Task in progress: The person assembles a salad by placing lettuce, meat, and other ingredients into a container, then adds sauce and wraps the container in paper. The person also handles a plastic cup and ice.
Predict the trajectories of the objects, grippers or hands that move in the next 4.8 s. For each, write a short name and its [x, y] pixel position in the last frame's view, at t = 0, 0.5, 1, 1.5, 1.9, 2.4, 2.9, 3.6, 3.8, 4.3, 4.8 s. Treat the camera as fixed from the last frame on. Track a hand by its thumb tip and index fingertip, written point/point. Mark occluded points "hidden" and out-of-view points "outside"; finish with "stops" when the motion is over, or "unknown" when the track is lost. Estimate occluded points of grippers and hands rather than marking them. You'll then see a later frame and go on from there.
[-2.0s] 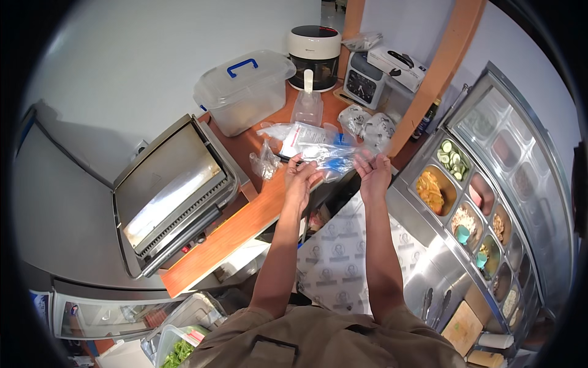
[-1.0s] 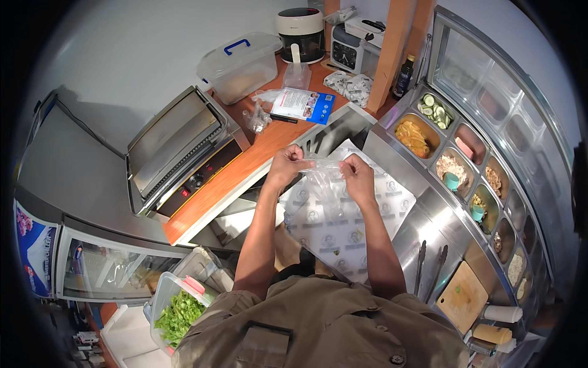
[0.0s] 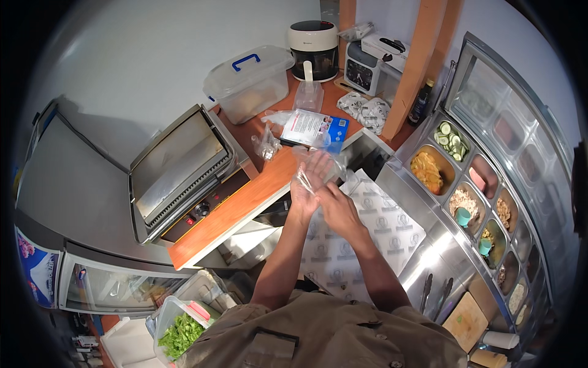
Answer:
clear plastic food container: [309, 96] [309, 96] [309, 90] [316, 75] [342, 138] [355, 272] [368, 321] [380, 326] [382, 329] [383, 328] [389, 333]
left hand: [300, 162]/[315, 153] [312, 119]/[303, 108] [277, 97]/[274, 98] [300, 99]/[297, 96] [315, 142]/[321, 138] [356, 255]/[368, 246] [371, 294]/[381, 291] [375, 305]/[388, 307] [384, 311]/[395, 311] [385, 310]/[393, 310] [392, 318]/[400, 316]
right hand: [324, 200]/[320, 195] [317, 165]/[317, 166] [296, 98]/[314, 88] [307, 88]/[331, 74] [365, 144]/[391, 120] [368, 265]/[382, 247] [383, 311]/[388, 303] [402, 323]/[414, 322] [404, 328]/[416, 327] [406, 329]/[417, 330] [405, 336]/[420, 334]

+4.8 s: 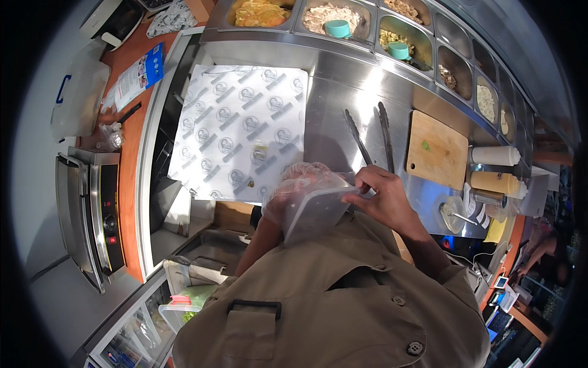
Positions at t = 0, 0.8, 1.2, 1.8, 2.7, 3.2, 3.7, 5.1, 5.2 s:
clear plastic food container: [317, 208] [318, 201] [317, 199] [317, 196] [320, 195] [320, 192] [315, 187] [313, 191] [317, 187]
left hand: [299, 190]/[317, 180] [295, 192]/[305, 185] [295, 187]/[304, 181] [294, 187]/[303, 181] [297, 190]/[310, 181] [300, 183]/[313, 175] [296, 180]/[308, 170] [291, 199]/[297, 180] [300, 203]/[305, 180]
right hand: [348, 199]/[365, 187] [338, 197]/[358, 186] [338, 192]/[358, 182] [338, 193]/[358, 182] [345, 193]/[366, 183] [347, 185]/[365, 178] [343, 178]/[350, 169] [333, 179]/[336, 181] [337, 168]/[339, 174]

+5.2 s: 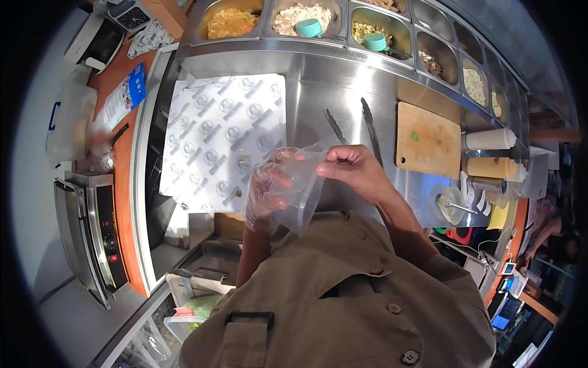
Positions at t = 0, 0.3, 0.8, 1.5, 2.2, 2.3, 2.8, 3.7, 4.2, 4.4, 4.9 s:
clear plastic food container: [297, 189] [305, 187] [310, 204] [122, 160] [103, 120] [101, 118] [98, 101] [128, 78] [235, 52] [322, 95] [319, 93]
clear plastic food container: hidden hidden hidden hidden hidden hidden hidden [143, 90] [105, 71] [105, 76] [115, 66]
clear plastic container lid: hidden hidden [339, 188] [117, 138] [111, 71] stops
left hand: [280, 206]/[284, 182] [297, 205]/[309, 153] [302, 211]/[313, 162] [109, 176]/[114, 145] [100, 148]/[108, 138] [98, 136]/[107, 127] [97, 109]/[106, 95] [126, 97]/[137, 83] [81, 96]/[88, 98] [93, 73]/[94, 72] [108, 77]/[107, 65]
right hand: [316, 167]/[320, 173] [327, 163]/[326, 164] [345, 154]/[348, 153] [100, 121]/[105, 119] [108, 59]/[117, 46] [97, 93]/[98, 75] [99, 116]/[88, 96] [129, 102]/[117, 79] [277, 62]/[269, 33] [356, 99]/[361, 88] [280, 195]/[278, 184]

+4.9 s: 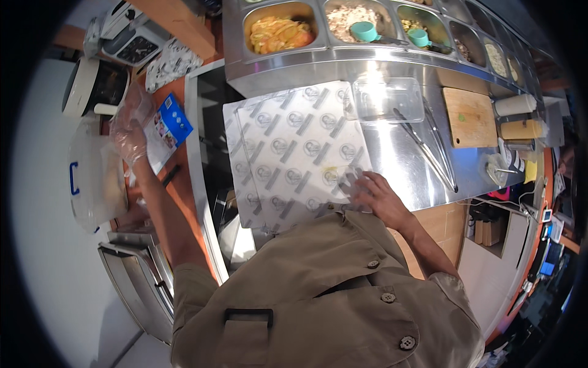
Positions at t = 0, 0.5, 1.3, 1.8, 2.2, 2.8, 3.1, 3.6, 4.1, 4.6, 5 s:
clear plastic food container: [133, 108] [139, 119] stops
printed wrapping paper sheet: [301, 152] [308, 155] [298, 153] [310, 182] [316, 167] [288, 118] [227, 94] [244, 94] [244, 94] hidden hidden
metal tongs with black tips: [430, 147] [430, 147] [430, 147] [430, 147] [430, 147] [430, 147] [430, 147] [430, 147] [469, 181] [153, 149] [157, 159]
left hand: [132, 121]/[126, 108] [225, 190]/[223, 180] [264, 230]/[255, 229] [267, 228]/[263, 225] [303, 161]/[300, 152] [240, 162]/[225, 157] [269, 161]/[250, 149] [232, 145]/[237, 146] [238, 141]/[238, 137] [186, 224]/[177, 213] [235, 184]/[226, 170]
right hand: [369, 200]/[366, 191] [373, 199]/[371, 197] [367, 202]/[368, 198] [352, 180]/[346, 173] [329, 156]/[316, 143] [282, 139]/[273, 131] [219, 107]/[205, 106] [390, 147]/[403, 122] [460, 207]/[468, 200] [181, 150]/[173, 137] [265, 180]/[262, 166]

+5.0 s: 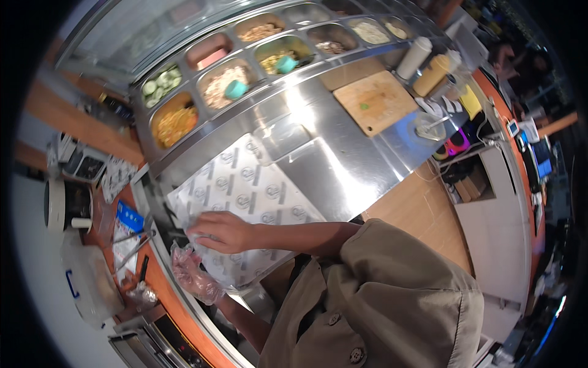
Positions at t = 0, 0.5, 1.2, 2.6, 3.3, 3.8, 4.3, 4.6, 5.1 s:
stainless steel fridge door: hidden [426, 158] [469, 159] [466, 198] hidden hidden hidden hidden hidden
left hand: [185, 256]/[178, 248] [407, 185]/[403, 177] [422, 216]/[416, 211] [419, 248]/[392, 264] outside outside outside outside outside
right hand: [203, 244]/[196, 235] [406, 169]/[418, 154] [441, 192]/[449, 187] [439, 251]/[437, 248] [380, 349]/[378, 349] [356, 364]/[355, 366] [353, 360]/[351, 361] [350, 362]/[347, 362] outside

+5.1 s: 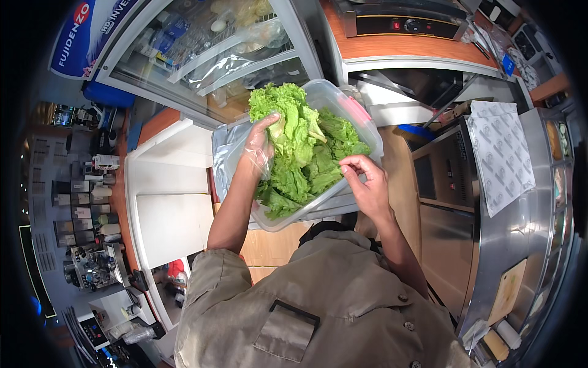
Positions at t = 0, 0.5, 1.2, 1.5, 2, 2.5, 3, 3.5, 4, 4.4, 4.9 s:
bunch of green lettuce leaves: [285, 120] [276, 106] [481, 129] [521, 279] [509, 284] [503, 289] [511, 289] [506, 289] [509, 289] [510, 280] [509, 280]
white-handled kitchen knife: [485, 331] [485, 331] [485, 331] [485, 322] [497, 332] [500, 294] [509, 299] [504, 288] [508, 295] [504, 298] [505, 283]
left hand: [274, 112]/[282, 109] [279, 127]/[271, 112] [480, 134]/[475, 115] [518, 280]/[523, 279] [498, 283]/[521, 274] [497, 286]/[513, 276] [515, 288]/[525, 270] [499, 283]/[514, 277] [503, 283]/[515, 277] [521, 260]/[522, 257] [526, 252]/[529, 250]
right hand: [345, 168]/[344, 163] [362, 175]/[361, 170] [488, 313]/[490, 311] [478, 330]/[480, 331] [482, 343]/[488, 343] [490, 302]/[490, 306] [498, 305]/[499, 310] [496, 294]/[496, 298] [496, 301]/[496, 306] [494, 304]/[491, 308] [497, 290]/[496, 293]

